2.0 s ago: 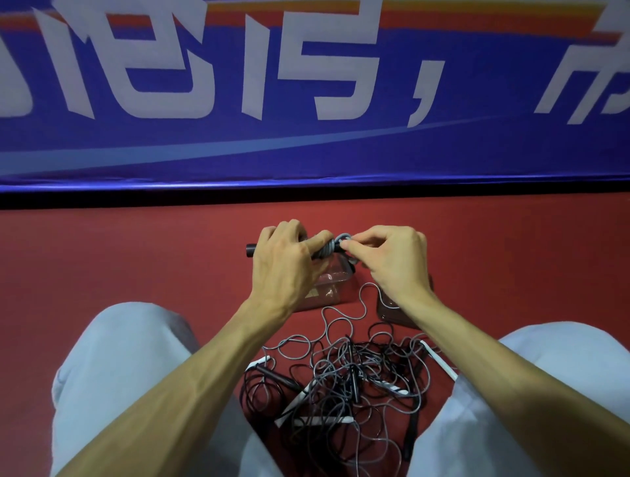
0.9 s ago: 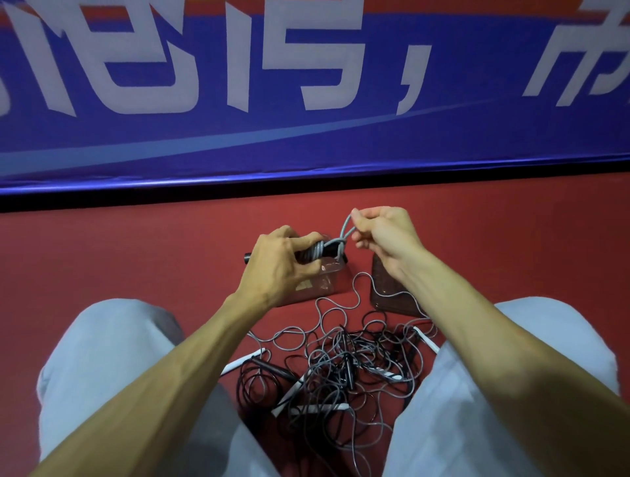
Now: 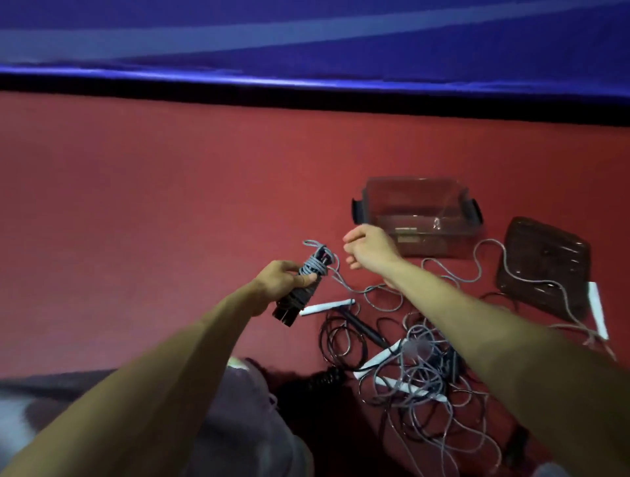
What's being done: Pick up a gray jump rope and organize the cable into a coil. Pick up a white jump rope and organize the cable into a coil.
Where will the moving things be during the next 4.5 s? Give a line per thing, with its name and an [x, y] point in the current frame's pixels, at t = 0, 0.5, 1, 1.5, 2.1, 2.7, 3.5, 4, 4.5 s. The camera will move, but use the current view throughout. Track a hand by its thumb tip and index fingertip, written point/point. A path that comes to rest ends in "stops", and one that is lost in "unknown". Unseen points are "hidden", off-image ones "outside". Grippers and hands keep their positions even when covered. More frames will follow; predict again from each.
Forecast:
gray jump rope with black handles: [307, 279] [273, 326] [277, 338] [277, 338] hidden hidden hidden hidden hidden
jump rope with white handles and gray cord: [327, 307] [316, 310] [328, 278] [484, 164] [615, 137] [529, 79] outside [517, 130] [618, 216]
left hand: [313, 281]/[309, 281] [279, 317]/[270, 329] [293, 271]/[292, 267] [455, 150]/[450, 162] [562, 163]/[578, 160] [537, 104]/[522, 132] outside [520, 85]/[515, 98] [621, 222]/[607, 237]
right hand: [349, 248]/[345, 244] [320, 311]/[320, 303] [333, 289]/[334, 277] [490, 155]/[485, 157] outside outside outside [527, 230]/[526, 230] outside

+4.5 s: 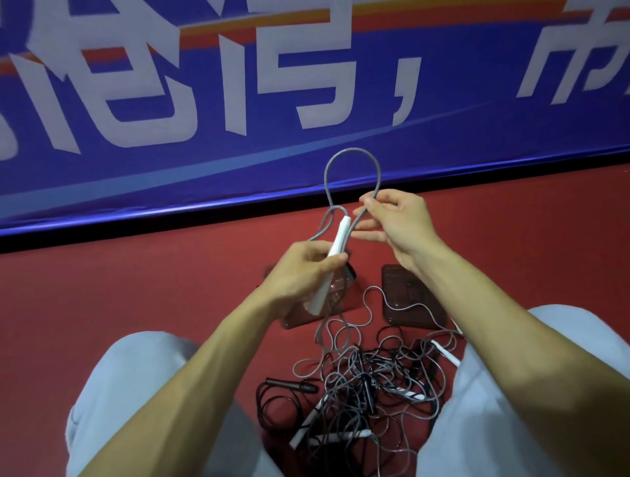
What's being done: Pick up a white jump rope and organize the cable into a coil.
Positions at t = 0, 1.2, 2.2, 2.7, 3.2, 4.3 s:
jump rope with white handles and gray cord: [335, 254] [328, 252] [311, 245] [273, 226] [341, 258] [283, 234]
left hand: [344, 256]/[347, 265] [343, 244]/[344, 249] [317, 221]/[324, 227] [272, 203]/[280, 201] [354, 255]/[354, 264] [284, 208]/[288, 212]
right hand: [364, 200]/[359, 203] [360, 236]/[363, 239] [370, 244]/[357, 238] [349, 253]/[343, 252] [393, 202]/[385, 205] [350, 271]/[347, 270]

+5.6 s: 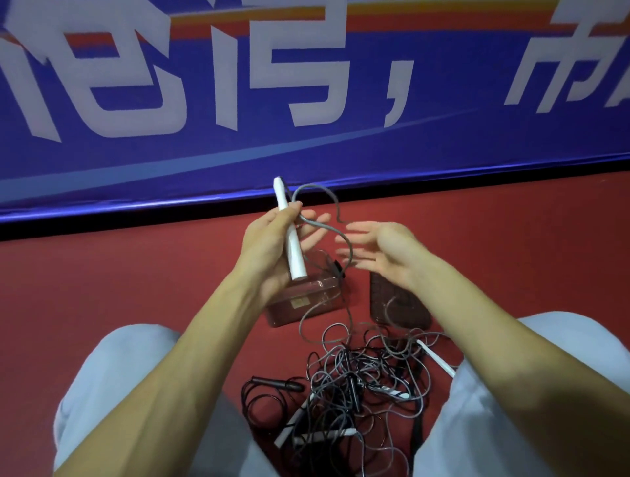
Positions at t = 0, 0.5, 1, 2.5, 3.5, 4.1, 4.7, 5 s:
jump rope with white handles and gray cord: [292, 234] [264, 228] [334, 247] [294, 247] [285, 209] [287, 238] [347, 264] [318, 239]
left hand: [302, 205]/[309, 211] [260, 197]/[270, 200] [346, 250]/[348, 255] [308, 228]/[313, 234] [278, 183]/[285, 190] [288, 213]/[293, 216] [359, 251]/[359, 258] [317, 215]/[324, 221]
right hand: [361, 246]/[344, 232] [338, 245]/[330, 240] [373, 197]/[374, 194] [353, 232]/[341, 225] [336, 269]/[318, 258] [350, 241]/[338, 238] [392, 189]/[392, 190] [364, 224]/[350, 221]

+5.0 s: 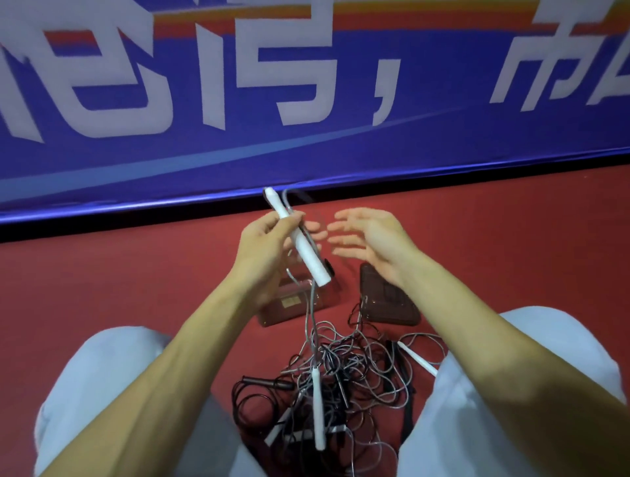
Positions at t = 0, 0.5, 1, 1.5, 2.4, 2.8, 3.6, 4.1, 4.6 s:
jump rope with white handles and gray cord: [300, 239] [253, 219] [280, 261] [342, 271] [316, 250] [321, 248] [284, 203] [207, 201] [322, 244]
left hand: [299, 215]/[306, 221] [245, 200]/[251, 199] [291, 241]/[298, 249] [345, 257]/[354, 264] [311, 251]/[316, 241] [321, 260]/[322, 263] [295, 210]/[296, 241] [222, 196]/[228, 210] [315, 241]/[292, 270]
right hand: [347, 223]/[333, 220] [303, 294]/[304, 299] [354, 218]/[351, 220] [360, 205]/[357, 200] [325, 211]/[327, 249] [327, 210]/[333, 237] [310, 237]/[322, 249] [292, 285]/[302, 299] [339, 235]/[339, 236]

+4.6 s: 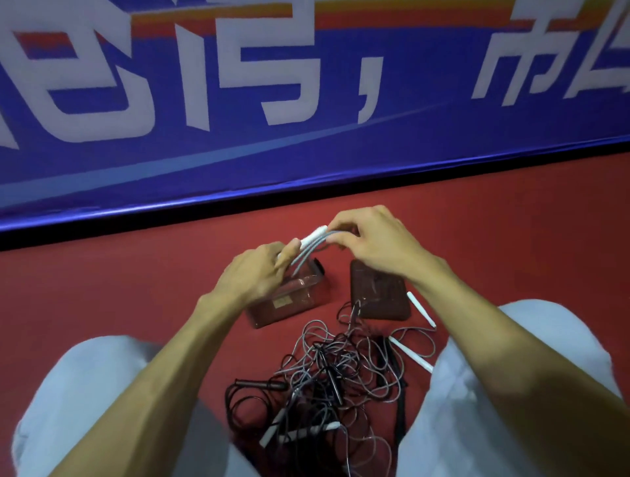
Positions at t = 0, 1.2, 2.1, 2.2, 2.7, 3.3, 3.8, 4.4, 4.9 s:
jump rope with white handles and gray cord: [307, 244] [275, 226] [300, 275] [299, 278] [314, 265] [287, 225] [269, 240] [300, 280] [320, 290]
left hand: [300, 241]/[279, 271] [264, 220]/[266, 253] [284, 241]/[267, 275] [284, 243]/[268, 274] [304, 282]/[312, 247] [279, 237]/[291, 244] [275, 253]/[266, 249] [292, 298]/[288, 285] [328, 319]/[306, 301]
right hand: [324, 234]/[324, 235] [298, 294]/[298, 282] [300, 245]/[306, 258] [294, 249]/[307, 268] [320, 240]/[329, 255] [311, 263]/[310, 274] [330, 270]/[332, 281] [319, 250]/[315, 249] [317, 253]/[319, 248]

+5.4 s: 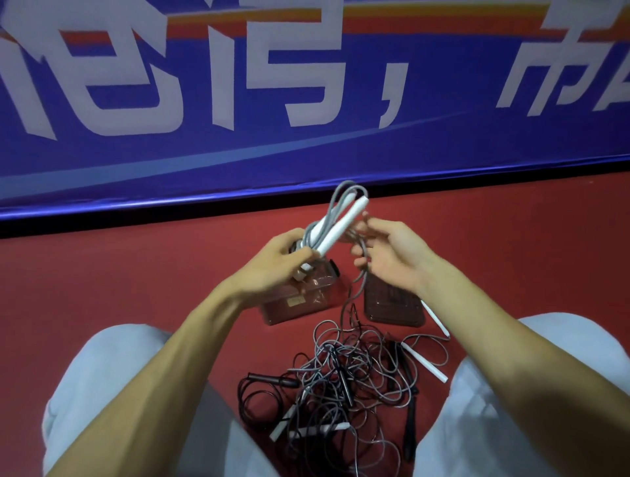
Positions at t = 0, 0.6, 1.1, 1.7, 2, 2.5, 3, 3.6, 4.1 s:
jump rope with white handles and gray cord: [321, 236] [312, 243] [314, 266] [336, 288] [322, 237] [293, 219] [308, 260] [332, 284] [296, 221]
left hand: [315, 255]/[322, 248] [313, 258]/[307, 244] [309, 282]/[301, 270] [346, 298]/[322, 292] [317, 244]/[320, 249] [292, 226]/[295, 223] [302, 275]/[304, 257] [343, 297]/[328, 288] [290, 227]/[302, 204]
right hand: [356, 223]/[350, 227] [354, 290]/[347, 291] [342, 266]/[330, 269] [335, 251]/[342, 241] [353, 221]/[344, 225] [341, 285]/[343, 288] [336, 258]/[322, 257] [341, 244]/[350, 244] [323, 242]/[318, 263]

